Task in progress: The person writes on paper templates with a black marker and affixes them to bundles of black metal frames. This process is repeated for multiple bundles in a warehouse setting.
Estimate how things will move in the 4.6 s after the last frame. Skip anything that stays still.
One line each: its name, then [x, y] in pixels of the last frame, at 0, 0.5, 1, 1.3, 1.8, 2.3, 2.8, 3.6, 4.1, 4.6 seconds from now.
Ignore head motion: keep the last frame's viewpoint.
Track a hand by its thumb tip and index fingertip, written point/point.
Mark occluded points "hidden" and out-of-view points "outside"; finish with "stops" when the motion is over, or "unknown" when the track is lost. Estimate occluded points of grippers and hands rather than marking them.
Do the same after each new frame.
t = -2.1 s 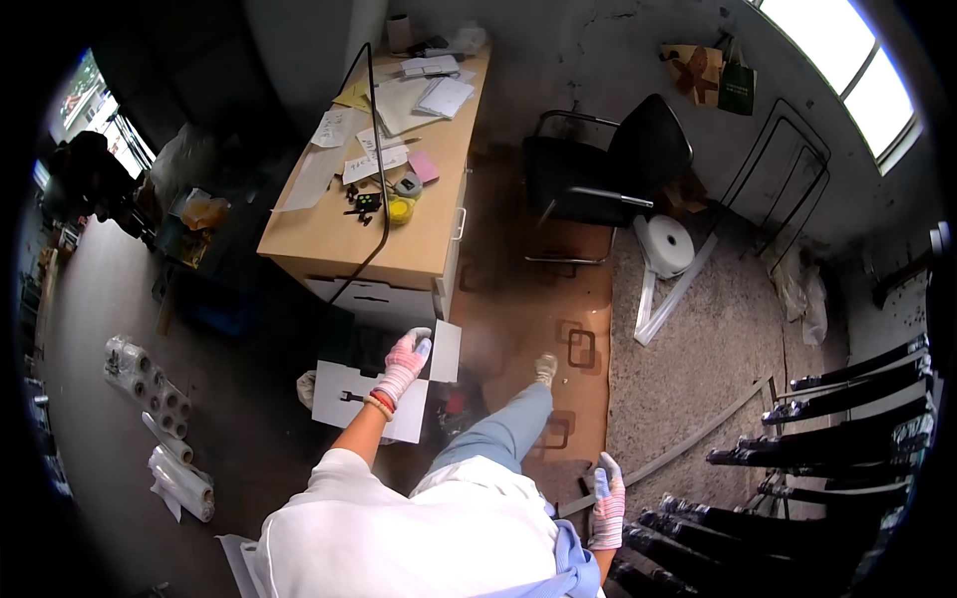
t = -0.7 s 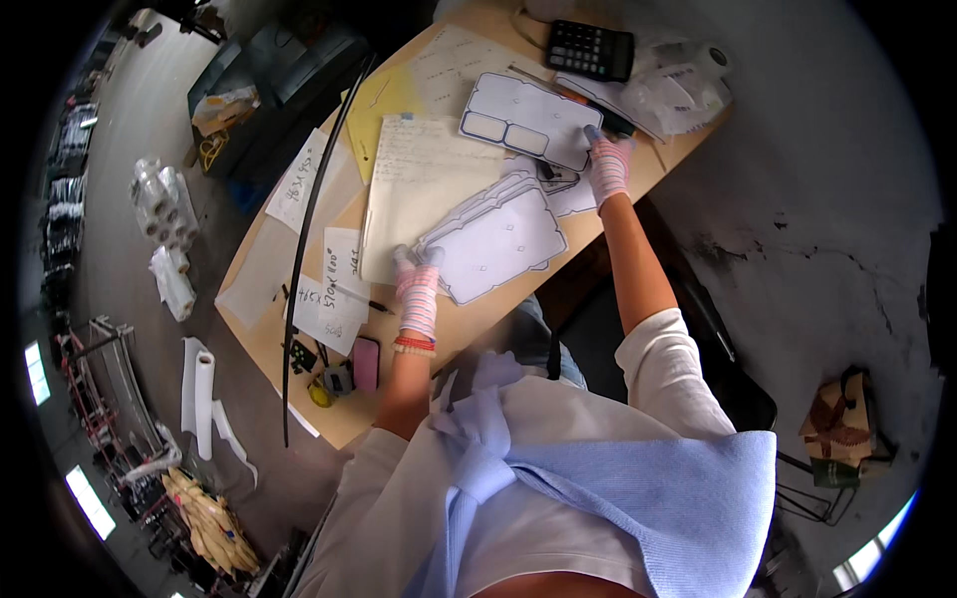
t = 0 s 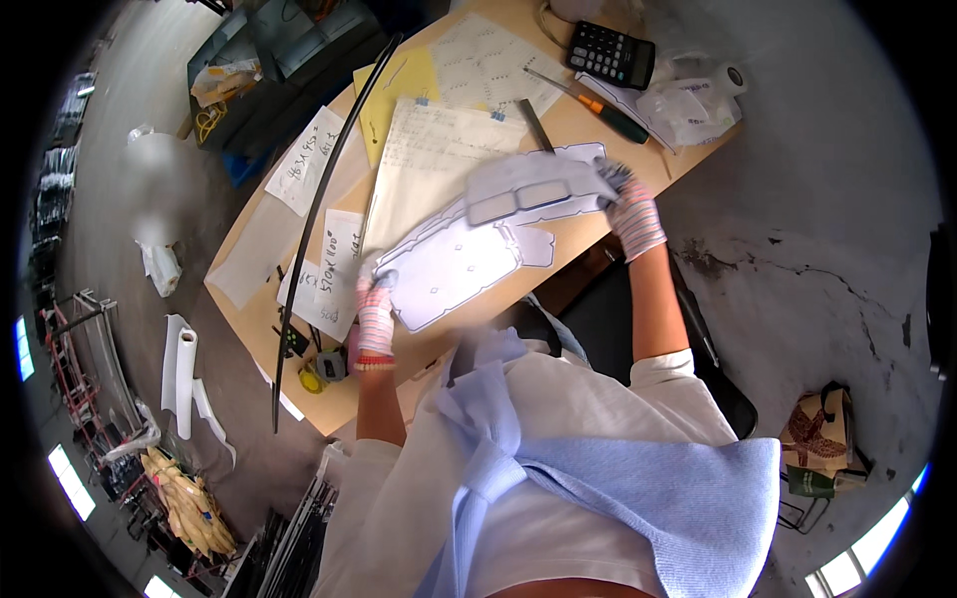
white label sheet with blue outlines: [535, 187] [460, 234] [471, 212] stops
black marker: [535, 127] [535, 127] [539, 115] [573, 155] [550, 243] [511, 264] [504, 266] [493, 301] [506, 249] [511, 244]
black marker cap: hidden hidden hidden hidden [513, 233] [472, 271] [465, 273] [474, 313] [484, 270] [481, 266]
small blue-bordered sticker: [492, 209] [426, 273] [444, 249] stops
left hand: [395, 272]/[383, 253] [381, 272]/[366, 257] [387, 273]/[377, 254] [373, 265]/[358, 256] [442, 282]/[447, 271] [455, 283]/[458, 266] [452, 284]/[454, 271] [468, 314]/[476, 336] [473, 290]/[467, 278] [478, 277]/[480, 274]
right hand: [606, 170]/[598, 160] [525, 211]/[526, 198] [549, 146]/[542, 107] [573, 155]/[564, 128] [564, 216]/[539, 229] [511, 236]/[490, 255] [505, 232]/[482, 253] [488, 271]/[483, 287] [482, 240]/[480, 249] [495, 214]/[498, 225]

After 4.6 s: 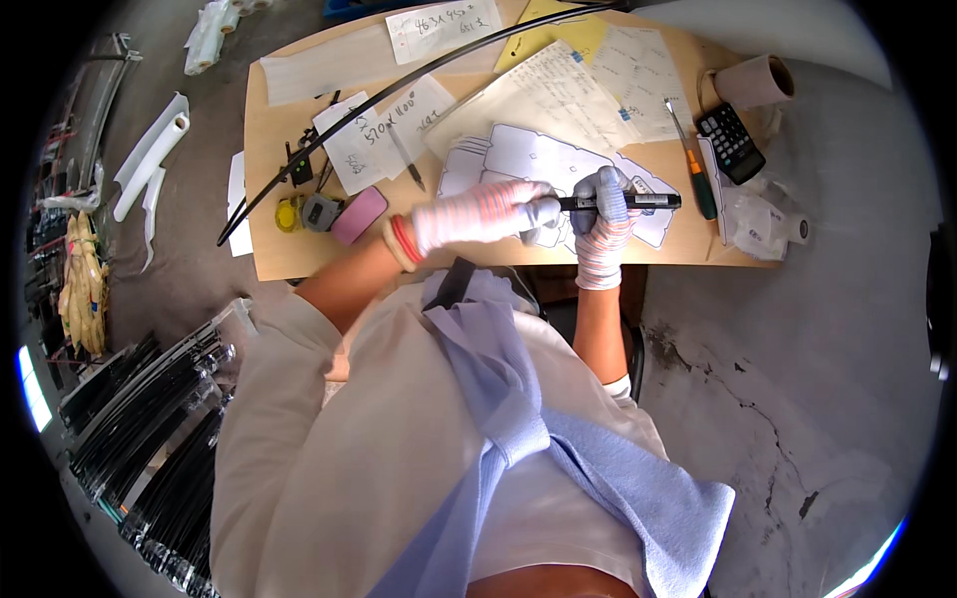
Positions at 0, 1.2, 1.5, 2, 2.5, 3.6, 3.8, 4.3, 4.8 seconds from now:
black marker: [619, 202] [542, 196] [530, 199] [530, 202] [528, 202] [535, 203] [541, 203] [541, 205] [616, 220]
black marker cap: [556, 205] [485, 230] [488, 227] stops
left hand: [550, 211]/[546, 211] [480, 238]/[478, 219] [478, 239]/[480, 215] [481, 237]/[485, 203] [486, 231]/[481, 209] stops
right hand: [598, 174]/[591, 185] [508, 175]/[512, 169] [498, 179]/[504, 170] [499, 178]/[501, 168] [499, 178]/[501, 170] [513, 176]/[513, 171] [518, 175]/[520, 172] [524, 175]/[524, 171] [621, 188]/[630, 180]

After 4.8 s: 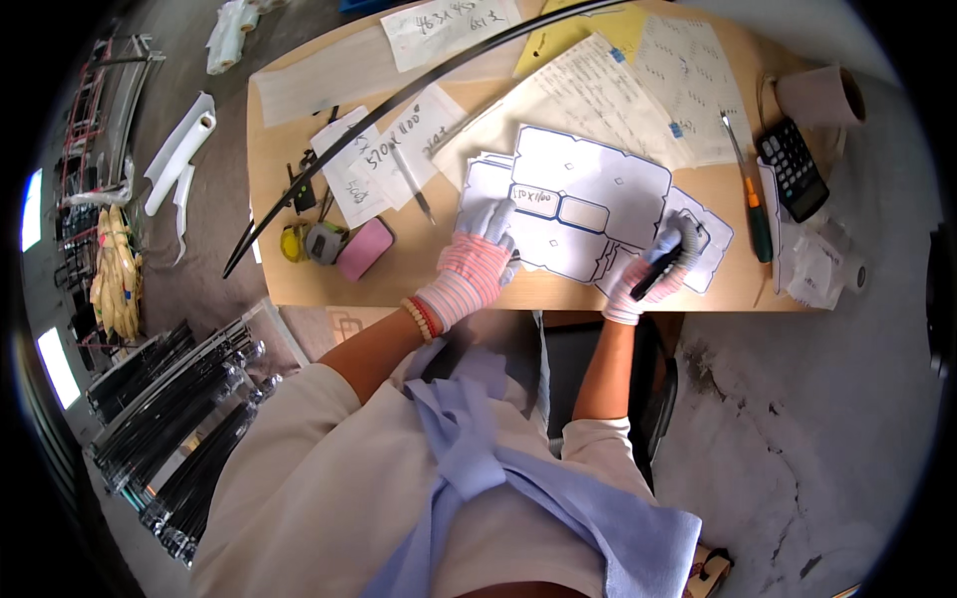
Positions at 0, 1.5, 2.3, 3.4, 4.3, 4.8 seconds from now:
white label sheet with blue outlines: [591, 185] [164, 332] [110, 225] hidden hidden hidden
black marker: [658, 271] [176, 340] [118, 231] hidden hidden hidden
black marker cap: [514, 256] [233, 359] [165, 260] [146, 130] [144, 20] hidden
small blue-bordered sticker: [534, 200] [197, 333] [136, 227] [125, 51] hidden hidden
left hand: [511, 263]/[498, 242] [227, 358]/[229, 351] [158, 253]/[161, 248] [144, 125]/[146, 122] [145, 14]/[149, 11] [158, 3]/[160, 2]
right hand: [666, 232]/[679, 221] [167, 319]/[157, 322] [116, 221]/[114, 215] unknown

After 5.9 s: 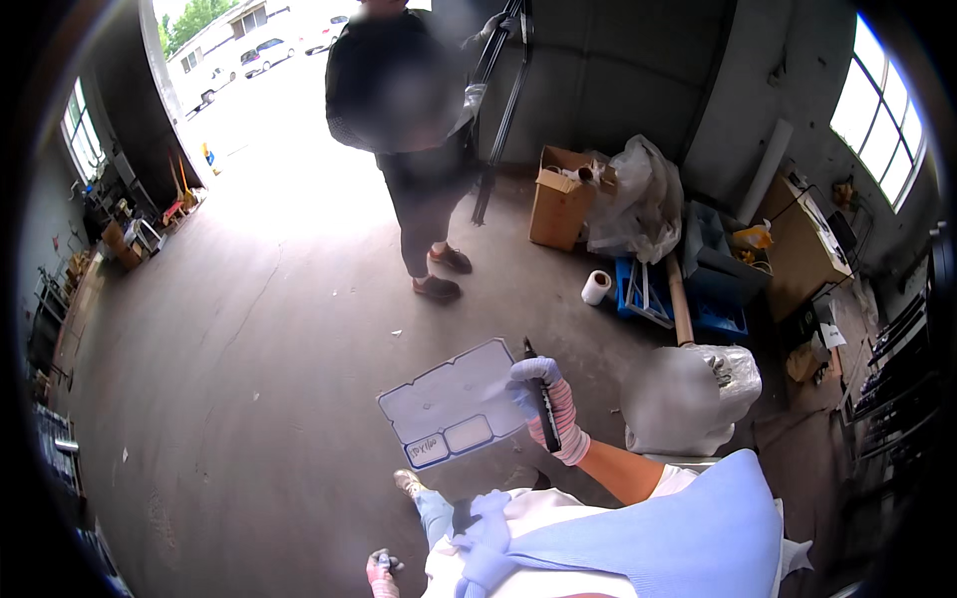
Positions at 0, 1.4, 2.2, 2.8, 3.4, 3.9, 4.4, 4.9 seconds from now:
white label sheet with blue outlines: [455, 404] [287, 154] [359, 76] [347, 97] [349, 121] [327, 147] [299, 172] [305, 188]
black marker: [541, 399] [318, 150] [384, 71] [335, 102] [282, 90] [213, 102] [205, 114] [194, 113]
small blue-bordered sticker: [428, 450] [270, 167] [342, 88] [333, 106] [344, 120] [329, 141] [305, 163] [312, 177]
left hand: [380, 547]/[381, 545] [260, 233]/[263, 233] [338, 87]/[342, 92] [345, 99]/[347, 104] [353, 112]/[355, 116] [334, 136]/[339, 138] [308, 160]/[311, 162] [316, 173]/[317, 176]
right hand: [516, 391]/[520, 376] [315, 145]/[313, 141] [377, 76]/[378, 72] [340, 101]/[339, 93] [298, 81]/[297, 81] [249, 98]/[246, 100] [220, 115]/[217, 119] [202, 115]/[199, 119]

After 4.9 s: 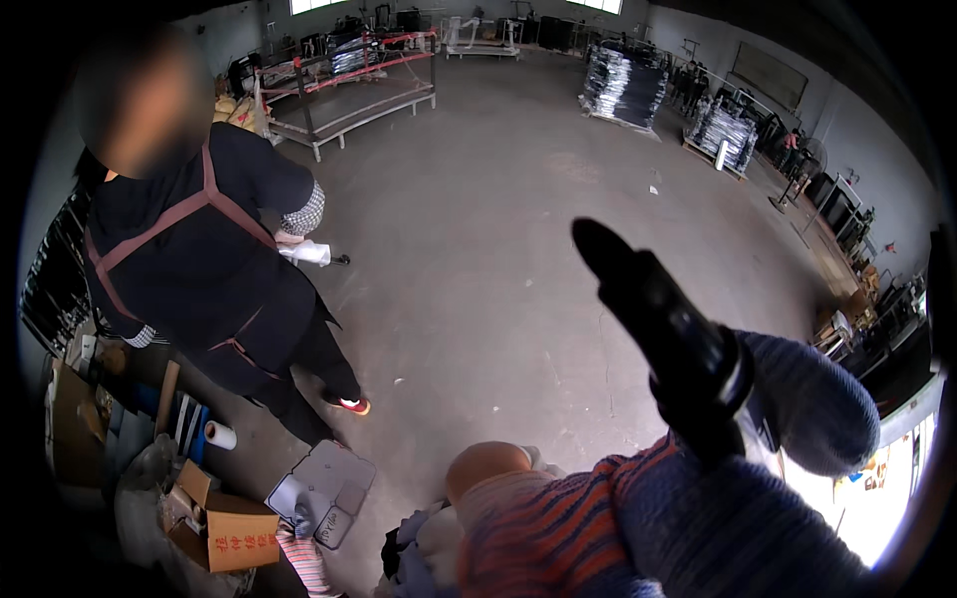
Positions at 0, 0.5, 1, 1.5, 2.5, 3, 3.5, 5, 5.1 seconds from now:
white label sheet with blue outlines: [323, 492] [214, 507] outside hidden hidden hidden hidden hidden hidden
black marker: [680, 351] [266, 505] outside outside hidden hidden hidden hidden hidden
small blue-bordered sticker: [332, 526] [221, 550] hidden hidden hidden hidden hidden hidden hidden
left hand: [305, 518]/[305, 515] [219, 547]/[222, 543] outside unknown
right hand: [523, 381]/[513, 345] [257, 531]/[236, 510] outside unknown

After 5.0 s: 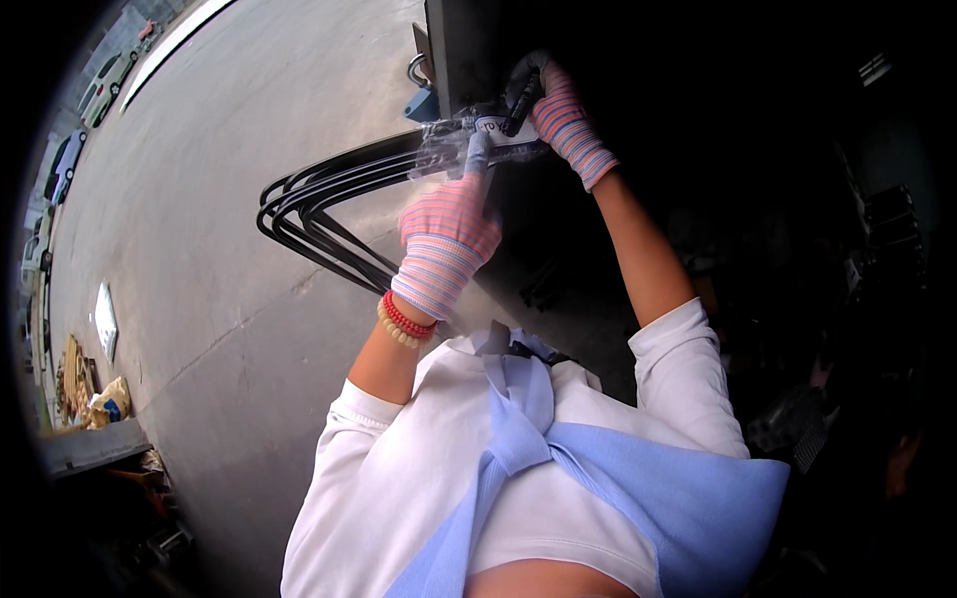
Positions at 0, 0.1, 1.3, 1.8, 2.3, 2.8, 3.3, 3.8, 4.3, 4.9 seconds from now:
white label sheet with blue outlines: hidden hidden [488, 244] [564, 162] [524, 113] [530, 111] [520, 107] [513, 108] [528, 115] [532, 115]
black marker: [523, 102] [541, 90] [557, 185] [672, 187] [627, 128] [617, 113] [590, 104] [575, 98] [610, 112] [613, 113]
left hand: [475, 210]/[472, 138] [479, 206]/[476, 135] [474, 247]/[469, 165] [505, 144]/[485, 63] [472, 98]/[462, 85] [463, 111]/[464, 82] [434, 118]/[427, 93] [432, 108]/[416, 88] [452, 122]/[453, 99] [457, 123]/[460, 99]
right hand: [522, 96]/[526, 80] [559, 91]/[561, 78] [532, 184]/[538, 157] [642, 142]/[667, 126] [591, 108]/[575, 101] [564, 119]/[570, 121] [546, 116]/[556, 121] [541, 116]/[550, 121] [566, 116]/[574, 122] [572, 113]/[583, 121]

